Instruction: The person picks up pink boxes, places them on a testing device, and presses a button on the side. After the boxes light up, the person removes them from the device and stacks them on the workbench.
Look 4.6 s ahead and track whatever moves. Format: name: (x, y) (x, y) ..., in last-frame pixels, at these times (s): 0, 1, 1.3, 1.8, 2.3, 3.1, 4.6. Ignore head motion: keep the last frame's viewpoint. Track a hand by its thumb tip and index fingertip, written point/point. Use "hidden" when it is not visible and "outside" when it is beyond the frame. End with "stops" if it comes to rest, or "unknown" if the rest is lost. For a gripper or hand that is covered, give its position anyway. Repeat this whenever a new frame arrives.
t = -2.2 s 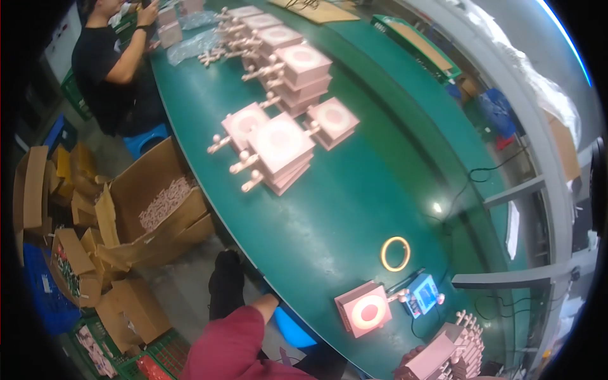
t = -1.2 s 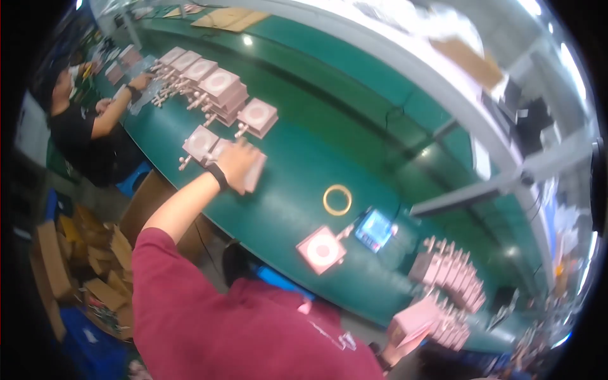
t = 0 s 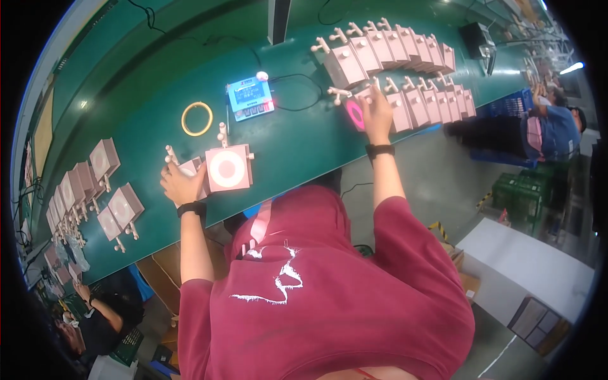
pink box with ring light: (361, 109) (362, 112) (364, 110) (362, 111) (368, 114) (359, 113) (380, 134)
left hand: (202, 165)/(167, 157) (202, 166)/(175, 163) (209, 163)/(182, 159) (208, 158)/(179, 155) (213, 158)/(182, 153) (206, 166)/(177, 161) (206, 156)/(179, 160)
right hand: (360, 98)/(371, 86) (371, 99)/(380, 88) (374, 94)/(384, 87) (367, 89)/(376, 84) (378, 98)/(379, 87) (362, 97)/(372, 83) (252, 178)/(244, 137)

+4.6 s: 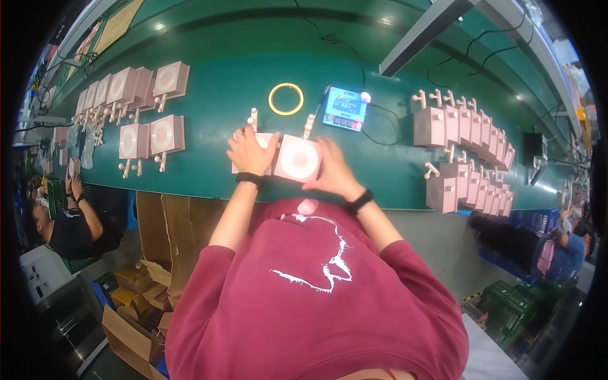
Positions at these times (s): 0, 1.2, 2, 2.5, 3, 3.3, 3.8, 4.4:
pink box with ring light: (298, 159) (296, 190) (280, 167) (293, 167) (294, 175) (294, 177) (292, 175) (343, 162)
pink box with ring light: (255, 153) (231, 166) stops
left hand: (275, 137)/(247, 126) (276, 173)/(265, 131) (259, 161)/(244, 119) (271, 160)/(250, 119) (272, 164)/(255, 124) (273, 164)/(259, 123) (275, 169)/(259, 122) (301, 147)/(267, 116)
right hand: (309, 179)/(321, 139) (338, 179)/(327, 136) (343, 153)/(334, 129) (357, 137)/(347, 143) (354, 155)/(357, 147) (357, 153)/(358, 154) (372, 145)/(352, 157) (390, 138)/(365, 126)

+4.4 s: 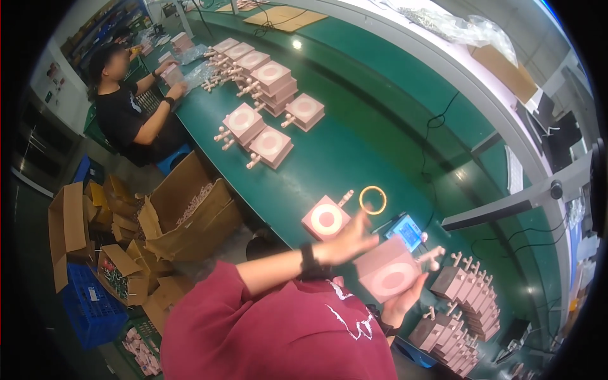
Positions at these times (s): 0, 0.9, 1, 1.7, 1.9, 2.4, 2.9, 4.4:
pink box with ring light: (389, 271) (436, 306) (437, 307) (437, 313) (437, 314) (444, 318) (446, 327) (431, 316)
pink box with ring light: (326, 219) (364, 258) stops
pink box with ring light: (271, 146) (271, 146) (271, 146) (273, 145) (288, 166) (335, 227) (327, 227) (328, 226)
left hand: (374, 242)/(364, 205) (374, 266)/(364, 235) (371, 250)/(359, 222) (275, 153)/(254, 132) (282, 175)/(279, 147) (314, 224)/(343, 206) (335, 218)/(318, 185) (335, 221)/(317, 189)
right hand: (426, 273)/(414, 257) (449, 329)/(451, 313) (448, 332)/(450, 315) unknown

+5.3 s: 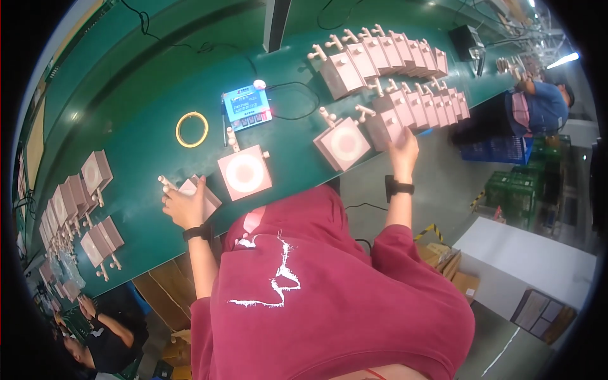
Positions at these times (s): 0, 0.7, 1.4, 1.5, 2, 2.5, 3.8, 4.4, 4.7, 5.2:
pink box with ring light: (385, 128) (352, 143) (344, 146) (344, 145) (373, 130) (378, 125) stops
pink box with ring light: (342, 144) (342, 144) (323, 152) (322, 151) (350, 136) (358, 137) stops
pink box with ring light: (245, 173) (245, 173) (245, 173) (245, 173) (245, 173) (245, 173) (249, 169) (244, 167) (228, 199) (229, 203)
left hand: (203, 179)/(165, 188) (202, 179)/(165, 188) (204, 180)/(169, 187) (203, 181)/(169, 188) (203, 180)/(168, 189) (205, 178)/(170, 185) (235, 197)/(196, 174) (242, 187)/(223, 153) (239, 220)/(199, 184) (238, 221)/(200, 184)
right hand: (393, 139)/(409, 128) (370, 139)/(368, 132) (333, 175)/(387, 147) (326, 169)/(377, 148) (354, 145)/(392, 135) (348, 150)/(389, 148) (258, 151)/(258, 142) (264, 151)/(262, 143) (265, 158)/(261, 152) (251, 173)/(253, 152)

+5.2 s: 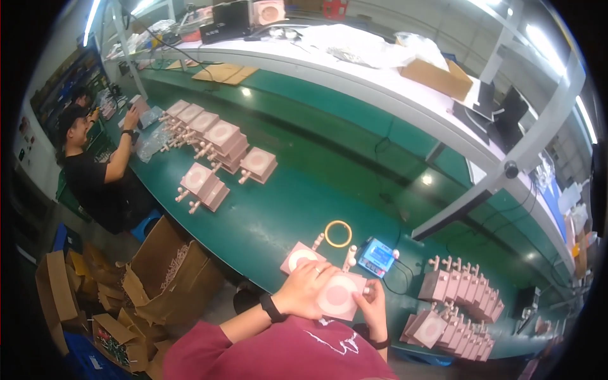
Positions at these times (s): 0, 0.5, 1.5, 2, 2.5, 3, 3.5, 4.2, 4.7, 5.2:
pink box with ring light: (339, 294) (340, 296) (343, 298) (341, 297) (343, 300) (378, 296) (421, 322) (414, 322) (405, 324) (401, 343)
pink box with ring light: (258, 164) (258, 164) (258, 164) (258, 164) (258, 164) (258, 164) (258, 164) (258, 163) (298, 250) (311, 279)
left hand: (325, 307)/(338, 271) (325, 307)/(338, 271) (328, 311)/(341, 274) (330, 307)/(341, 273) (334, 312)/(344, 277) (303, 252)/(285, 236) (277, 199)/(255, 187) (269, 161)/(236, 158) (277, 267)/(307, 248) (287, 283)/(314, 273)
right hand: (353, 293)/(363, 285) (363, 290)/(365, 288) (371, 289)/(365, 301) (377, 289)/(371, 293) (380, 279)/(361, 282) (412, 289)/(396, 282) (444, 330)/(436, 313) (440, 330)/(432, 317) (431, 333)/(421, 322) (422, 354)/(415, 342)

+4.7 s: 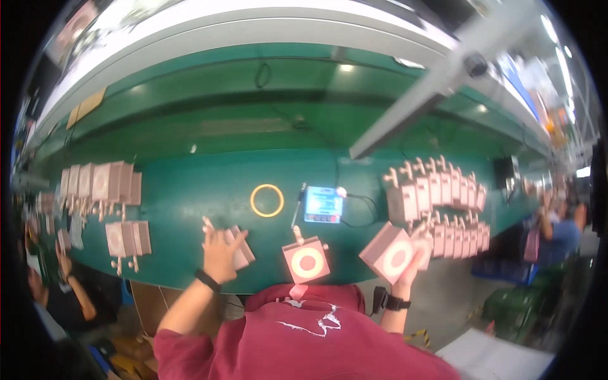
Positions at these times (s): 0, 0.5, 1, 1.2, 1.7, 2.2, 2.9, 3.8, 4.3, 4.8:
pink box with ring light: (389, 253) (389, 275) (417, 258) (419, 247) (426, 257) stops
pink box with ring light: (306, 260) (306, 260) (306, 260) (306, 260) (306, 260) (304, 262) (320, 290) (315, 282) (310, 281) (316, 277)
pink box with ring light: (235, 249) (267, 266) (265, 264) (262, 267) (258, 263) (248, 268) stops
left hand: (232, 268)/(245, 234) (252, 274)/(268, 251) (252, 270)/(269, 250) (252, 272)/(268, 251) (254, 273)/(270, 250) (293, 276)/(293, 244) unknown
right hand: (421, 250)/(405, 239) (422, 275)/(409, 265) (444, 243)/(435, 239) (443, 232)/(430, 231) (406, 250)/(417, 247) (308, 246)/(307, 235) (332, 288)/(330, 268) (350, 266)/(348, 257) (340, 262)/(340, 256) (337, 264)/(345, 248)

